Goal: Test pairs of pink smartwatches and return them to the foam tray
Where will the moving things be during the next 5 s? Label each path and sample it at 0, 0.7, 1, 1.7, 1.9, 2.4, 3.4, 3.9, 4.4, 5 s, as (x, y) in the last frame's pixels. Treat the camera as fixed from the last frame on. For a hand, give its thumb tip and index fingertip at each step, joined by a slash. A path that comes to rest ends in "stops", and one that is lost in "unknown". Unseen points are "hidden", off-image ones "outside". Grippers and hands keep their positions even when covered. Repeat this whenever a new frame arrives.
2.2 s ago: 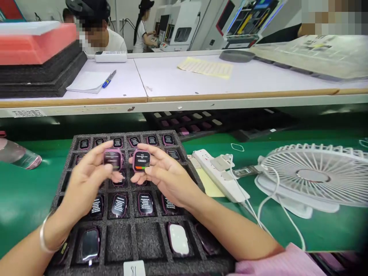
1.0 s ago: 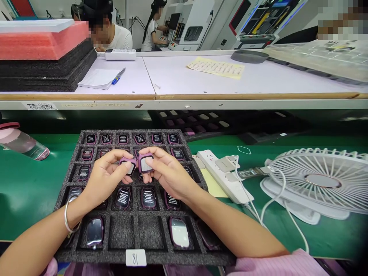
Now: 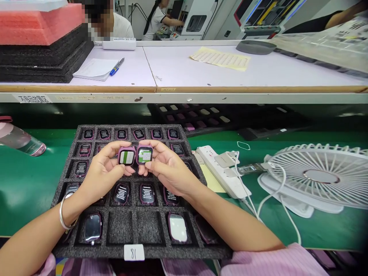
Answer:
left hand: (129, 168)/(129, 146) (132, 157)/(130, 153) (131, 164)/(129, 148) (132, 158)/(127, 151) (132, 162)/(128, 148) (132, 166)/(129, 148) (132, 162)/(130, 142) (128, 165)/(131, 144) stops
right hand: (143, 166)/(140, 145) (143, 153)/(139, 148) (140, 164)/(139, 146) (143, 155)/(139, 147) (142, 162)/(139, 146) (143, 156)/(139, 145) (141, 164)/(142, 145) (142, 160)/(144, 146) (144, 154)/(145, 146) (143, 154)/(142, 146)

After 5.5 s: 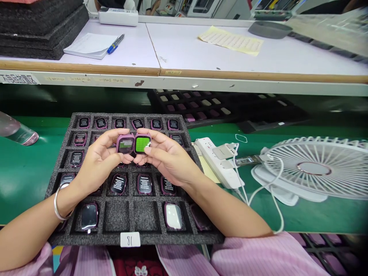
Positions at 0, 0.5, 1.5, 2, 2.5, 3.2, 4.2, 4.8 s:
pink smartwatch: (125, 144) (124, 143) (124, 147) (123, 146) (119, 217) stops
pink smartwatch: (143, 144) (141, 143) (147, 149) (141, 150) (145, 218) hidden (147, 216) (147, 216)
pink smartwatch: (173, 215) (173, 215) (173, 215) (173, 215) (175, 217) (178, 218) (116, 147) (124, 153)
pink smartwatch: (201, 217) (201, 217) (201, 217) (201, 217) (201, 217) (204, 221) (134, 150) (142, 150)
left hand: (127, 156)/(128, 133) (127, 155)/(126, 130) (122, 141)/(126, 135) (131, 162)/(126, 132) (119, 230)/(121, 207) (180, 230)/(177, 218) (127, 153)/(122, 138) (122, 148)/(127, 142)
right hand: (142, 152)/(138, 132) (140, 152)/(137, 132) (142, 145)/(141, 139) (142, 165)/(135, 137) (145, 229)/(139, 205) (197, 215)/(204, 216) (138, 151)/(129, 140) (138, 158)/(135, 142)

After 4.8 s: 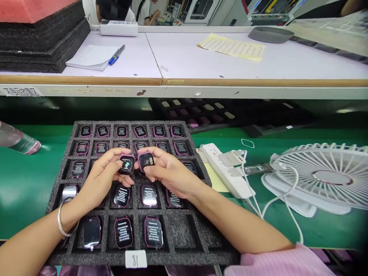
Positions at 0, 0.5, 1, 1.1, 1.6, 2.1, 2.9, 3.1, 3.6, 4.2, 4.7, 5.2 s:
pink smartwatch: (127, 164) (125, 164) (125, 165) (125, 165) (123, 166) (125, 166) (127, 168) (127, 168) (127, 166) (129, 170) stops
left hand: (125, 160)/(130, 153) (126, 165)/(128, 153) (130, 162)/(128, 155) (125, 160)/(128, 155) (133, 170)/(128, 157) (128, 171)/(128, 156) (131, 163)/(130, 159) (128, 168)/(129, 158) (134, 172)/(129, 157) (131, 171)/(132, 160) (130, 170)/(133, 161) (134, 170)/(133, 162)

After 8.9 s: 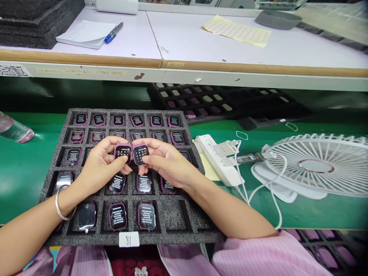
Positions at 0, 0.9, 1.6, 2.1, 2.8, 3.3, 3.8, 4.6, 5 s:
left hand: (131, 157)/(126, 145) (129, 158)/(127, 142) (128, 153)/(125, 146) (129, 152)/(124, 147) (124, 148)/(123, 145) (129, 152)/(123, 146) (129, 154)/(123, 143) (129, 162)/(125, 142) (129, 160)/(127, 143)
right hand: (142, 162)/(133, 145) (140, 165)/(134, 144) (141, 149)/(134, 144) (140, 149)/(133, 144) (141, 151)/(132, 142) (142, 157)/(133, 142) (142, 158)/(132, 141) (140, 160)/(134, 140) (143, 161)/(134, 140)

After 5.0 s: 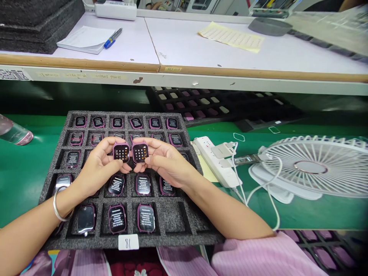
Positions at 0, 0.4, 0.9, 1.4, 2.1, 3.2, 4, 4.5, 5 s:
pink smartwatch: (121, 153) (121, 155) (112, 152) (113, 153) (114, 154) (114, 154) (114, 155) (121, 152) (121, 154)
pink smartwatch: (140, 152) (142, 155) (136, 155) (137, 155) (136, 157) (135, 158) (135, 156) (142, 151) (141, 150)
left hand: (128, 162)/(126, 145) (121, 153)/(124, 145) (122, 156)/(120, 142) (122, 157)/(121, 141) (123, 159)/(123, 142) (122, 159)/(123, 142) (125, 158)/(123, 143) (122, 147)/(123, 139) (124, 155)/(124, 144)
right hand: (142, 163)/(134, 142) (139, 153)/(134, 144) (140, 159)/(132, 143) (139, 161)/(133, 145) (139, 163)/(132, 146) (138, 164)/(132, 147) (138, 160)/(131, 145) (141, 154)/(136, 140) (139, 156)/(134, 141)

